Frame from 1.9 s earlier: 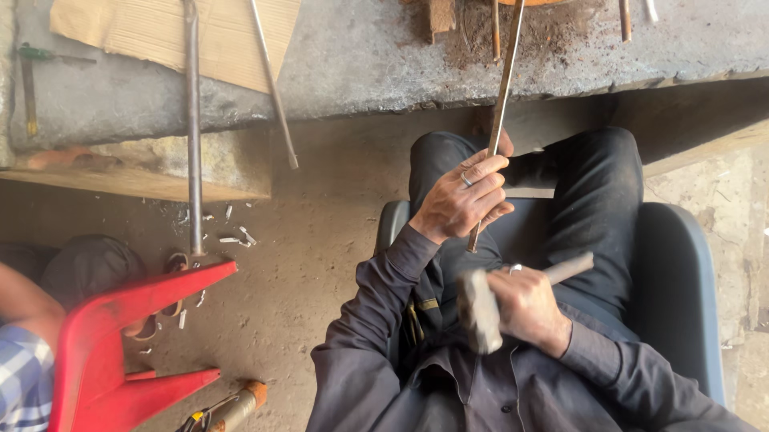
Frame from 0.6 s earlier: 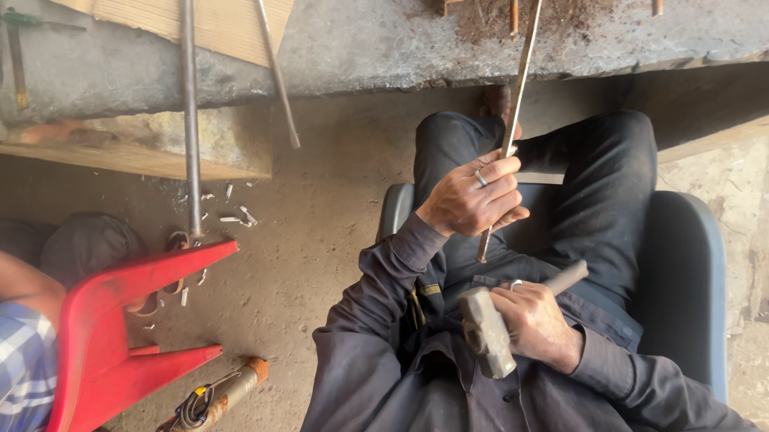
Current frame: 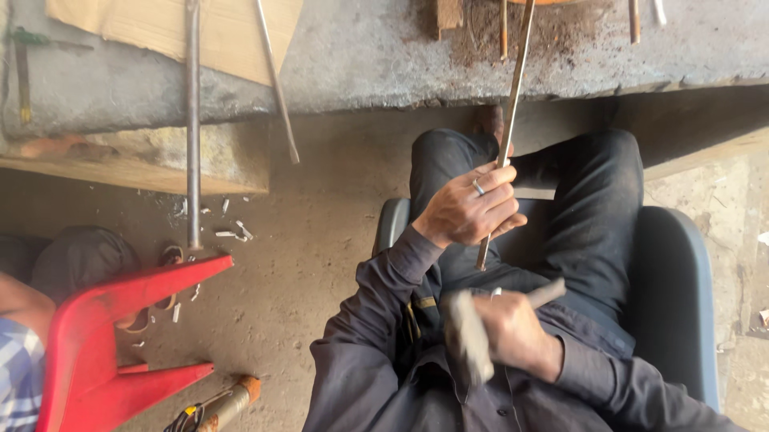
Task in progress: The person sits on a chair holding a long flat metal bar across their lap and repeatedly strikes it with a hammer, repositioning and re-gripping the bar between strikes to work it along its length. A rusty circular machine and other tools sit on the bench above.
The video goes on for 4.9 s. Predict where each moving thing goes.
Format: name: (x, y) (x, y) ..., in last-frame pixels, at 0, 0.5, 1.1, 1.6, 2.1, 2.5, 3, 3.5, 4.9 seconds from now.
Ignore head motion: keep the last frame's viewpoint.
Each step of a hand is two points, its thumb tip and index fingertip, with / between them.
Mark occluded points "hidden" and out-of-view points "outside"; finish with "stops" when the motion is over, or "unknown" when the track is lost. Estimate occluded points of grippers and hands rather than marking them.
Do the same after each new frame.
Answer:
long flat metal bar: (509, 120) (515, 111) (517, 108) (524, 109) (525, 104) (526, 96) (534, 88) (535, 85) (541, 76)
short-handled sledge hammer: (479, 331) (488, 292) (498, 299) (517, 299) (513, 307) (515, 290) (534, 287) (528, 274) (549, 253)
left hand: (527, 217)/(503, 206) (533, 209)/(509, 200) (536, 203)/(513, 196) (552, 200)/(528, 192) (551, 194)/(525, 186) (550, 187)/(525, 183) (567, 182)/(538, 176) (569, 180)/(540, 173) (577, 148)/(547, 142)
right hand: (470, 327)/(471, 307) (471, 305)/(475, 294) (483, 313)/(487, 297) (504, 306)/(508, 291) (496, 306)/(498, 284) (496, 299)/(502, 285) (518, 292)/(521, 275) (508, 284)/(511, 267) (530, 258)/(528, 253)

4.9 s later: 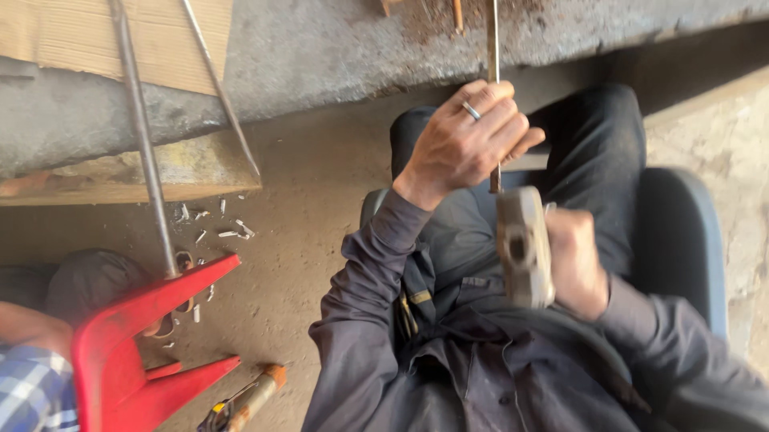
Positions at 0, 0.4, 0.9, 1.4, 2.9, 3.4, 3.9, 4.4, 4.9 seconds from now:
long flat metal bar: (494, 50) (495, 38) (505, 16) (528, 37) (528, 37) (528, 37) (531, 24) (568, 90) (605, 110)
short-handled sledge hammer: (527, 246) (516, 244) (551, 252) (541, 241) (538, 241) (587, 222) (590, 211) (662, 215) (669, 236)
left hand: (546, 130)/(512, 126) (539, 117)/(508, 112) (549, 117)/(539, 102) outside unknown
right hand: (508, 253)/(505, 248) (503, 247)/(509, 236) (526, 275)/(531, 269) (526, 263)/(534, 268) (525, 261)/(534, 267) (577, 267)/(567, 247) (568, 248)/(574, 255) (613, 244)/(641, 257) (620, 259)/(636, 261)

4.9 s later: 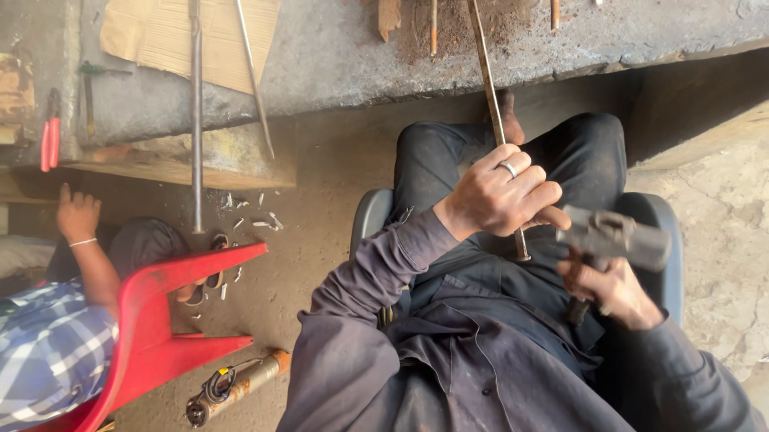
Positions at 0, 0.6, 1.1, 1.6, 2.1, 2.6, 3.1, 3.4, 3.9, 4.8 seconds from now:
long flat metal bar: (495, 118) (495, 113) (490, 111) (479, 119) (484, 118) (483, 119) (483, 120) (479, 109) (481, 121) (470, 90)
short-handled sledge hammer: (608, 248) (571, 314) (768, 180) (605, 158) (631, 155) (624, 154) (723, 235) (641, 368) (551, 332) (548, 287)
left hand: (573, 220)/(541, 190) (565, 180)/(597, 168) (536, 213)/(532, 163) (515, 213)/(540, 176) (515, 242)/(509, 189) (512, 239)/(520, 191) (552, 228)/(526, 204) (561, 210)/(526, 200) (558, 203)/(522, 194) (541, 171)/(518, 170)
right hand: (564, 265)/(577, 268) (526, 292)/(535, 294) (658, 180)/(641, 152) (558, 199)/(555, 181) (568, 188)/(573, 186) (552, 194)/(560, 193) (659, 231)/(648, 230) (591, 319)/(603, 316) (532, 307)/(552, 308) (527, 273)/(543, 273)

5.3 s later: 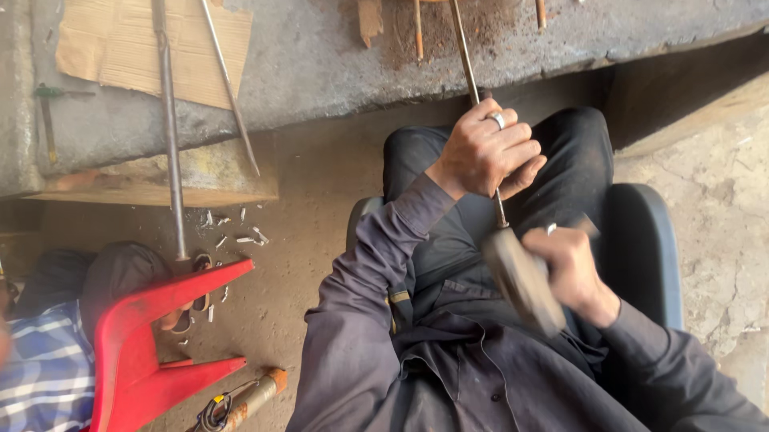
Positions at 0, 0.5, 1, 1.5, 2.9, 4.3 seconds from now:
long flat metal bar: (473, 91) (472, 75) (466, 53) (463, 49) (467, 135) (442, 214)
short-handled sledge hammer: (531, 277) (531, 288) (531, 252) (522, 236) hidden (491, 235)
left hand: (539, 154)/(520, 154) (539, 130)/(523, 132) (534, 113)/(519, 114) (520, 93)/(505, 96) (541, 285)/(507, 242) (448, 290)/(438, 273)
right hand: (516, 267)/(538, 264) (512, 247)/(535, 251) (517, 230)/(532, 230) (512, 220)/(524, 219) (487, 262)/(487, 263) (496, 259)/(507, 264)

